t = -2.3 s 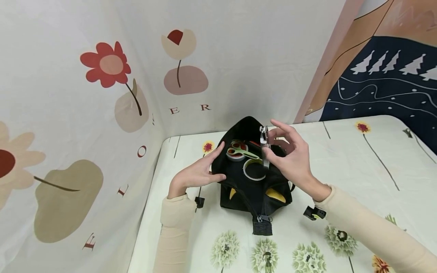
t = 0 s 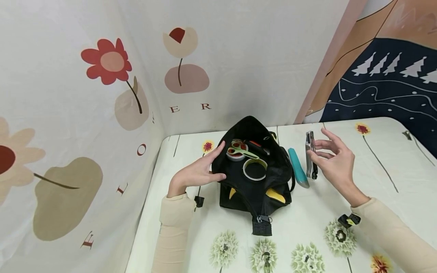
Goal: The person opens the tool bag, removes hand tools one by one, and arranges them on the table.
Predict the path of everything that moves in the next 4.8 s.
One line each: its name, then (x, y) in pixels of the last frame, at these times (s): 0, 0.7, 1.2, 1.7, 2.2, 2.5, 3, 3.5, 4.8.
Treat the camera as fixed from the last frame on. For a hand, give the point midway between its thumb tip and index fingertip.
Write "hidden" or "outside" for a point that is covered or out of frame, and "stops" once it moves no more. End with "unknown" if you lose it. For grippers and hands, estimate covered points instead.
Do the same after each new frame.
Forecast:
silver and black utility knife: (311, 155) (309, 161) (308, 162) stops
right hand: (311, 140) (306, 146) (304, 147) (302, 149) (301, 151) (302, 150) (301, 143) (293, 138) (245, 146)

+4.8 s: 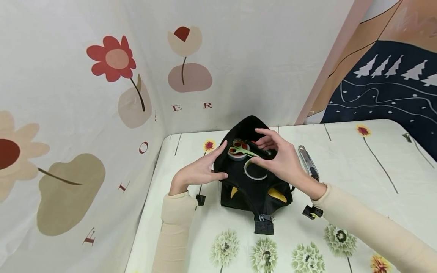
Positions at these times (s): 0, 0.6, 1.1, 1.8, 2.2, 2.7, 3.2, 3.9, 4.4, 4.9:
right hand: (248, 145) (243, 151) (244, 156) (246, 159) (245, 161) (246, 162) (247, 162) (247, 159) (248, 155) (250, 156)

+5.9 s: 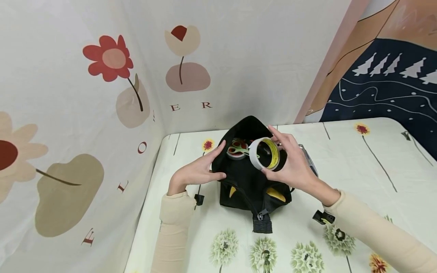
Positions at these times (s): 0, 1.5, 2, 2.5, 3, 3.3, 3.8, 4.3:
white tape roll with yellow core: (264, 154) (306, 144) (320, 146) (327, 150) (327, 155) (326, 158) stops
right hand: (261, 149) (304, 137) (317, 139) (323, 144) (322, 150) (321, 153) stops

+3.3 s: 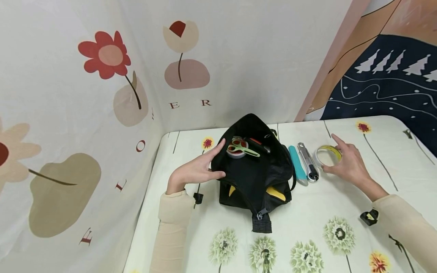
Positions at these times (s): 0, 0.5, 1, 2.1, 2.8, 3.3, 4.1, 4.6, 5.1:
right hand: (322, 151) (322, 153) (322, 153) (300, 133) (265, 136) (239, 142) (242, 148) stops

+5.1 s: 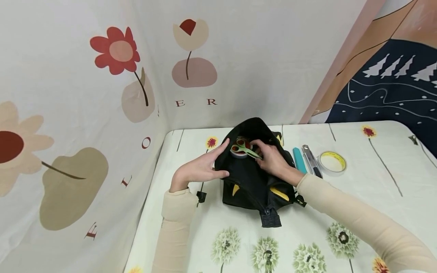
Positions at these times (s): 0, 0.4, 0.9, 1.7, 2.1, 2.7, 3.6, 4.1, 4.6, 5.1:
light green scissors: (246, 150) (246, 150) (247, 150) (258, 150) (264, 154) (268, 155) (300, 154) (316, 155) (340, 156) (356, 159)
right hand: (248, 151) (249, 151) (251, 150) (261, 133) (262, 133) (271, 128) (301, 121) (319, 122) (345, 124) (360, 130)

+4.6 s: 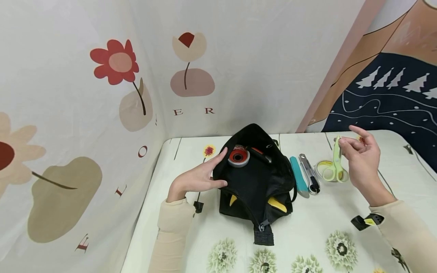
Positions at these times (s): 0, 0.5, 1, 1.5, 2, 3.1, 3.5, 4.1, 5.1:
light green scissors: (336, 164) (353, 168) (358, 173) (354, 175) (353, 176) stops
right hand: (340, 132) (355, 139) (356, 144) (352, 150) (350, 151) (348, 155) (349, 154) (343, 145) (301, 138)

